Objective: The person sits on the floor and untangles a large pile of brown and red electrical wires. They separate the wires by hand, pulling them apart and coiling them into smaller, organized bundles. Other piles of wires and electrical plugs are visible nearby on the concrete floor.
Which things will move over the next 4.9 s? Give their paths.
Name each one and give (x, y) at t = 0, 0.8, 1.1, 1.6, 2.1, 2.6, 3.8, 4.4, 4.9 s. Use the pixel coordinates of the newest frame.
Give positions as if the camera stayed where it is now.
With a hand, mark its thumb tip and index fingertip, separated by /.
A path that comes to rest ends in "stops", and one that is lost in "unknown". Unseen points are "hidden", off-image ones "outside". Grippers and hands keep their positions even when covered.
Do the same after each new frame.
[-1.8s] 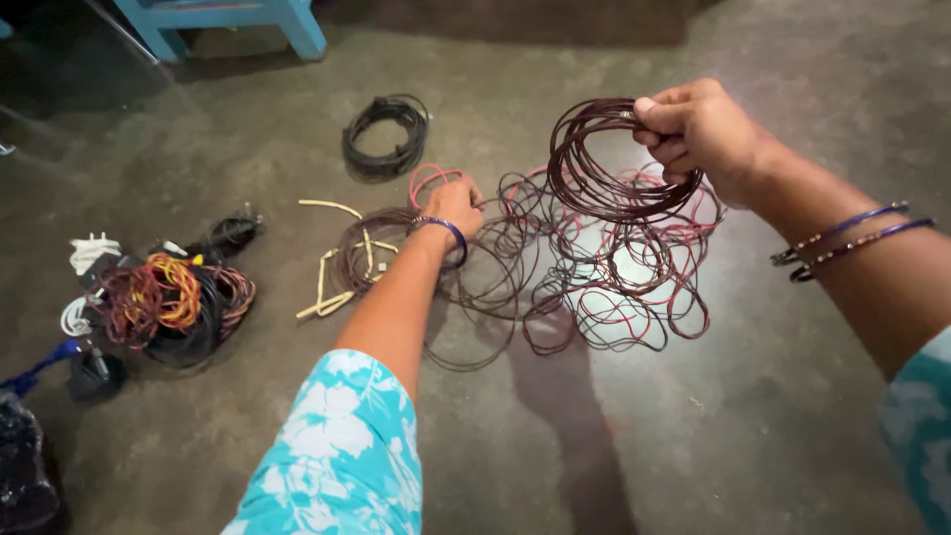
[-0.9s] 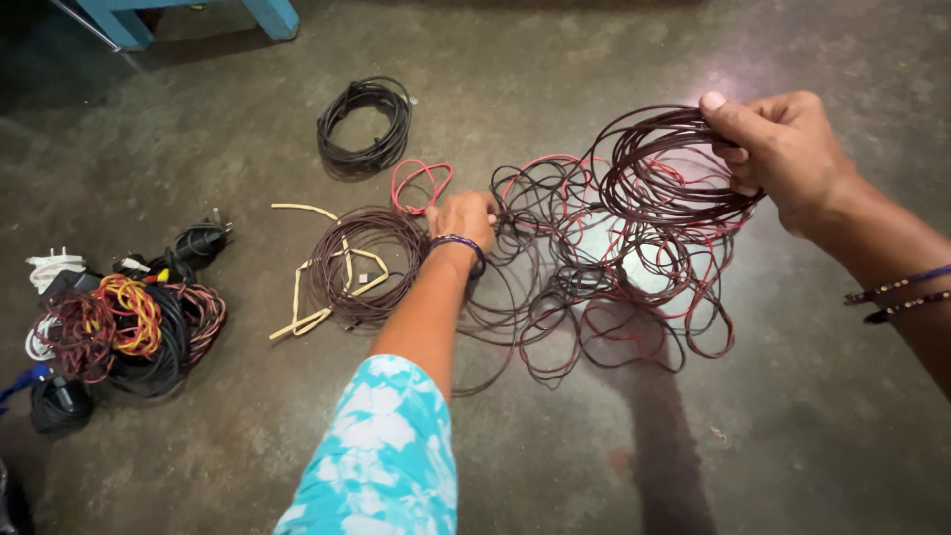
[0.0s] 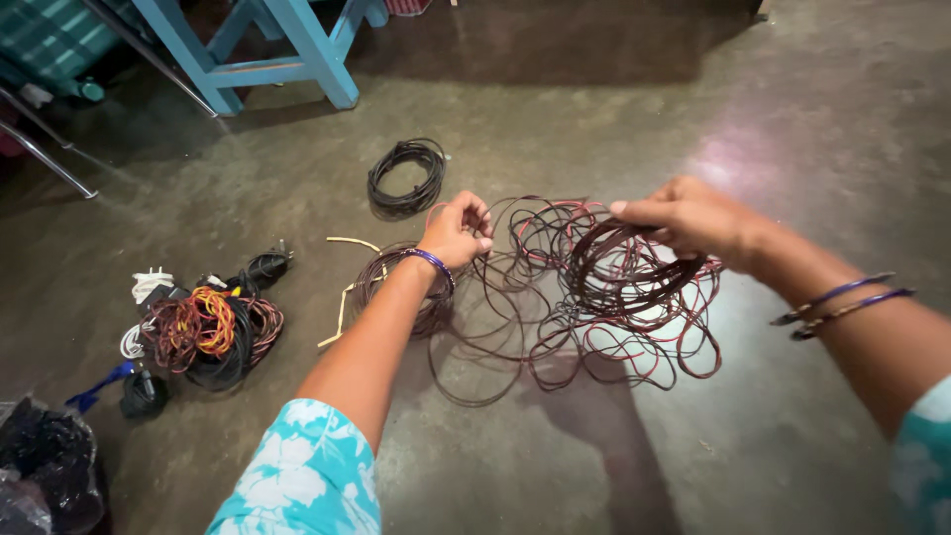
dark brown wire coil: (636, 263) (550, 262) (538, 262) (492, 214) (509, 204) (528, 263) (570, 215) (623, 152) (629, 166)
left hand: (487, 243)/(484, 219) (530, 264)/(526, 233) (528, 269)/(518, 208) (444, 199)/(451, 183) (458, 169)/(468, 159) (503, 220)/(509, 216) (523, 246)/(505, 186) (539, 291)/(532, 296) (497, 304)/(512, 289)
right hand: (620, 212)/(645, 245) (547, 214)/(553, 244) (547, 220)/(544, 250) (569, 254)/(567, 272) (565, 231)/(538, 215) (538, 215)/(524, 218) (561, 155)/(590, 186) (672, 72)/(669, 118) (677, 99)/(660, 136)

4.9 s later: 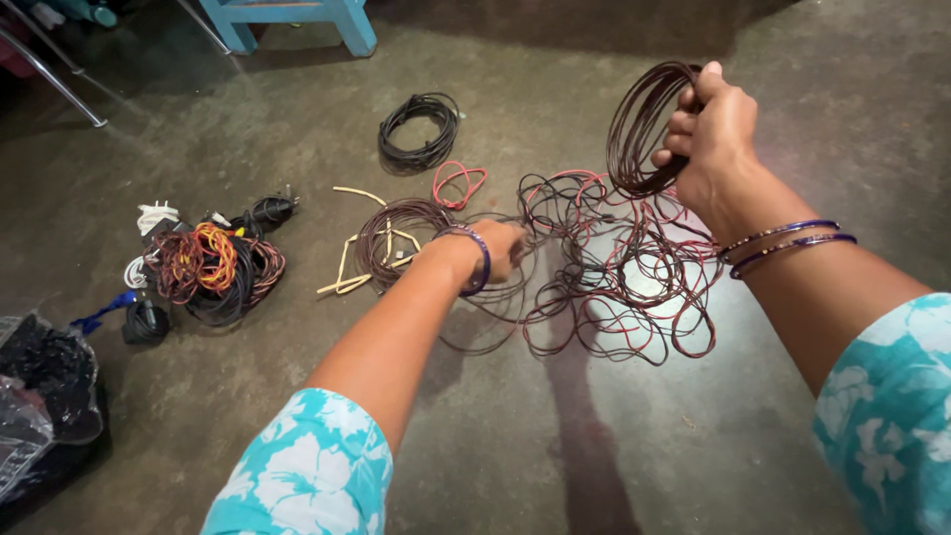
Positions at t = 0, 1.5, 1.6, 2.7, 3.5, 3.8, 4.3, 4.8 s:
dark brown wire coil: (657, 131) (675, 143) (684, 144) (707, 129) (659, 172) (659, 177) (619, 192) (619, 159)
left hand: (506, 264)/(523, 251) (487, 244)/(490, 236) (494, 247)/(499, 241) (522, 210)/(502, 231) (529, 204)/(513, 212) (518, 216)/(508, 219) (502, 221)/(508, 220) (575, 233)/(561, 237)
right hand: (716, 62)/(694, 100) (728, 84)/(721, 129) (740, 86)/(731, 131) (776, 71)/(762, 122) (698, 130)/(704, 170) (688, 132)/(694, 168) (622, 143)/(627, 177) (645, 107)/(652, 149)

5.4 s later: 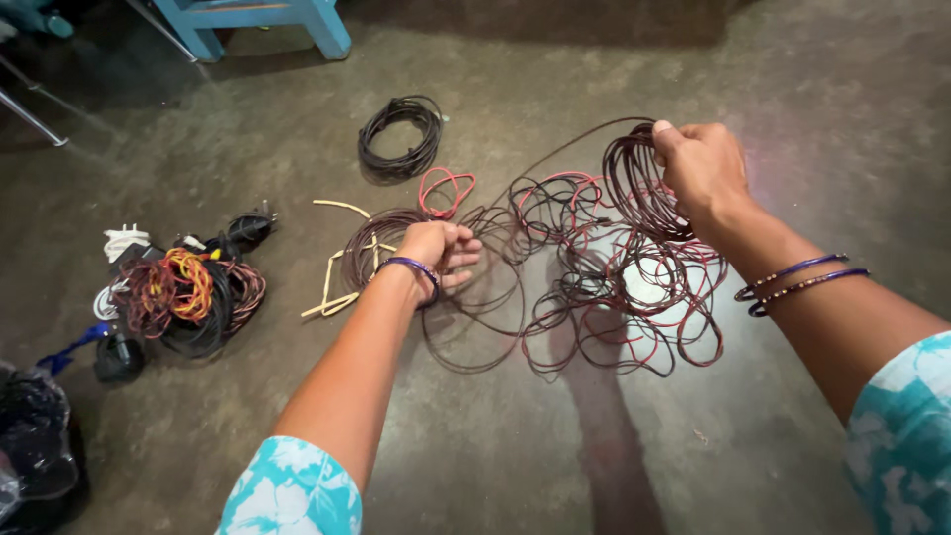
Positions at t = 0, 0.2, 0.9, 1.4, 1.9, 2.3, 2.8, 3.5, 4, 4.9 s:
dark brown wire coil: (651, 181) (647, 185) (643, 182) (601, 228) (555, 242) (474, 191) (503, 222) (624, 91) (602, 160) (578, 213)
left hand: (455, 235)/(466, 236) (452, 249)/(459, 241) (500, 239)/(502, 233) (562, 224)/(566, 178) (530, 237)/(544, 212) (463, 169)/(463, 161) (516, 169)/(497, 167) (480, 247)/(488, 259) (491, 198)/(485, 187) (560, 158)/(544, 157)
right hand: (660, 125)/(659, 165) (659, 127)/(659, 168) (656, 130)/(659, 171) (567, 170)/(597, 220) (552, 203)/(558, 233) (611, 198)/(622, 201) (511, 151)/(544, 197) (694, 20)/(702, 55) (640, 96)/(630, 135) (594, 160)/(580, 189)

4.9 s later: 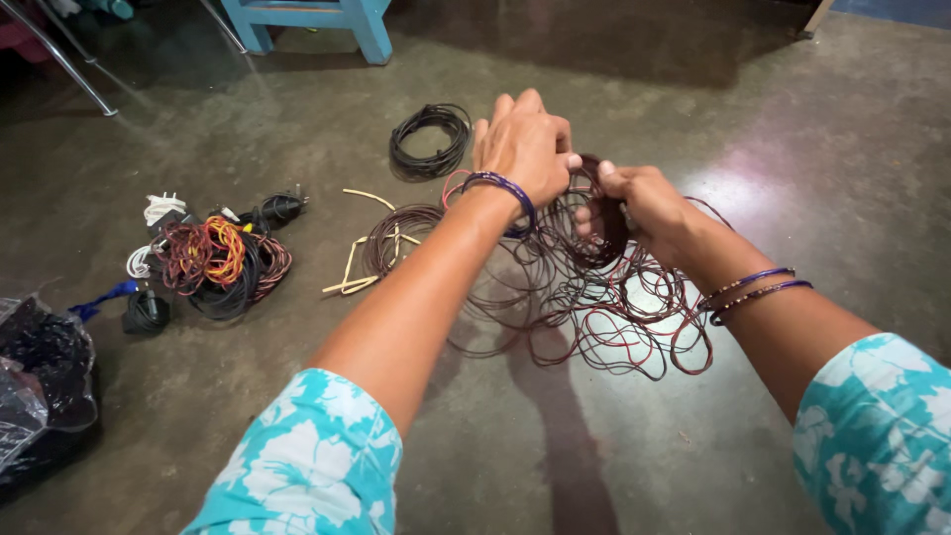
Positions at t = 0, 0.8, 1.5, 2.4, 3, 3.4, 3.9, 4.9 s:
dark brown wire coil: (588, 211) (605, 199) (604, 203) (662, 133) (657, 193) (614, 202) (589, 230) (552, 225)
left hand: (578, 156)/(562, 154) (591, 190)/(589, 186) (579, 154)/(570, 160) (536, 216)/(539, 210) (548, 181)/(548, 191) (533, 189)/(556, 184) (517, 192)/(521, 174) (547, 219)/(557, 168)
right hand: (608, 164)/(592, 190) (605, 159)/(587, 178) (622, 138)/(612, 184) (739, 55)/(753, 119) (665, 142)/(671, 180) (625, 156)/(629, 185) (589, 188)/(604, 213) (585, 181)/(571, 210)

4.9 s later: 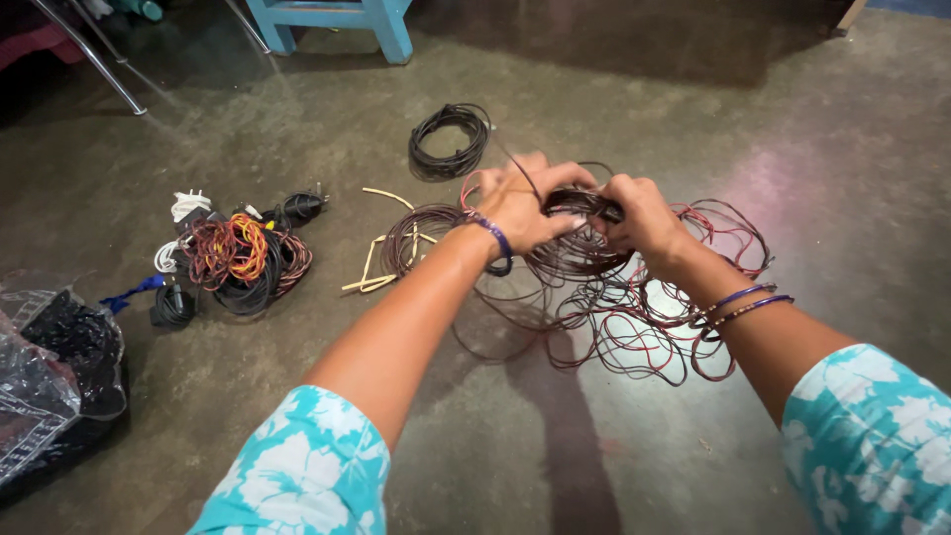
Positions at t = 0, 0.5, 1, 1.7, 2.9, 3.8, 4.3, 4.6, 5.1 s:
dark brown wire coil: (576, 232) (539, 136) (578, 215) (629, 190) (674, 156) (621, 217) (603, 226) (584, 225) (651, 158)
left hand: (571, 225)/(584, 174) (506, 119)/(508, 123) (582, 159)/(580, 158) (516, 215)/(507, 220) (581, 259)/(560, 252) (578, 196)/(622, 126) (554, 150)/(555, 160) (535, 148)/(537, 161) (506, 217)/(511, 183)
right hand: (611, 188)/(596, 216) (620, 233)/(640, 249) (584, 171)/(577, 204) (677, 100)/(696, 162) (726, 86)/(699, 143) (618, 142)/(629, 195) (608, 162)/(619, 209) (607, 154)/(622, 203) (728, 92)/(700, 142)

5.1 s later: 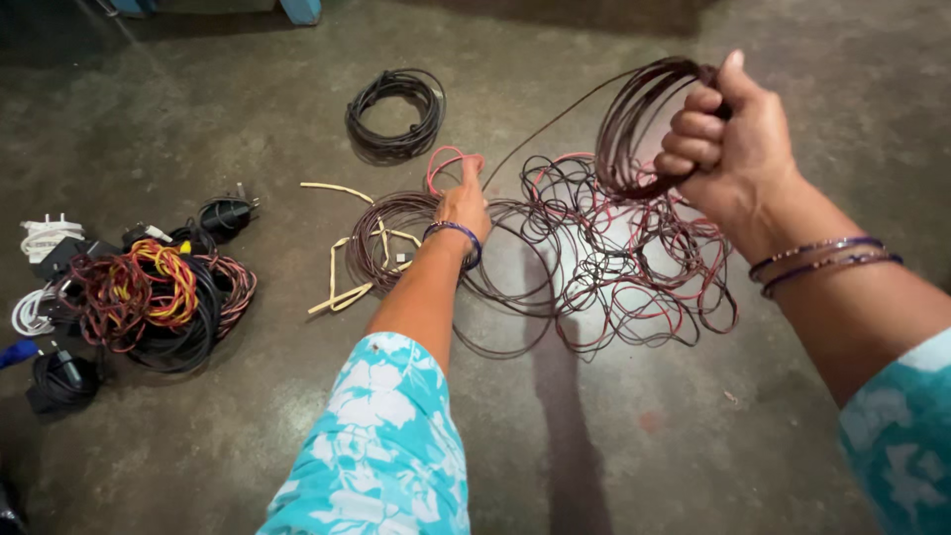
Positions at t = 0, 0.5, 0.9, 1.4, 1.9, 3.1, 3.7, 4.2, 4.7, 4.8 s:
dark brown wire coil: (660, 128) (668, 156) (645, 171) (662, 166) (630, 165) (644, 120) (689, 71) (699, 100) (670, 107) (686, 107)
left hand: (478, 205)/(477, 167) (495, 238)/(496, 231) (574, 220)/(569, 224) (566, 182)/(563, 206) (636, 124)/(630, 132) (561, 165)/(553, 129) (568, 154)/(581, 155) (577, 222)/(572, 226) (532, 266)/(536, 245) (519, 259)/(525, 239)
right hand: (740, 49)/(718, 107) (741, 84)/(705, 139) (690, 99)/(675, 153) (682, 106)/(680, 151) (638, 136)/(623, 161) (693, 29)/(711, 84) outside/(771, 28) (758, 28)/(734, 71) (717, 43)/(694, 83) (732, 44)/(708, 82)

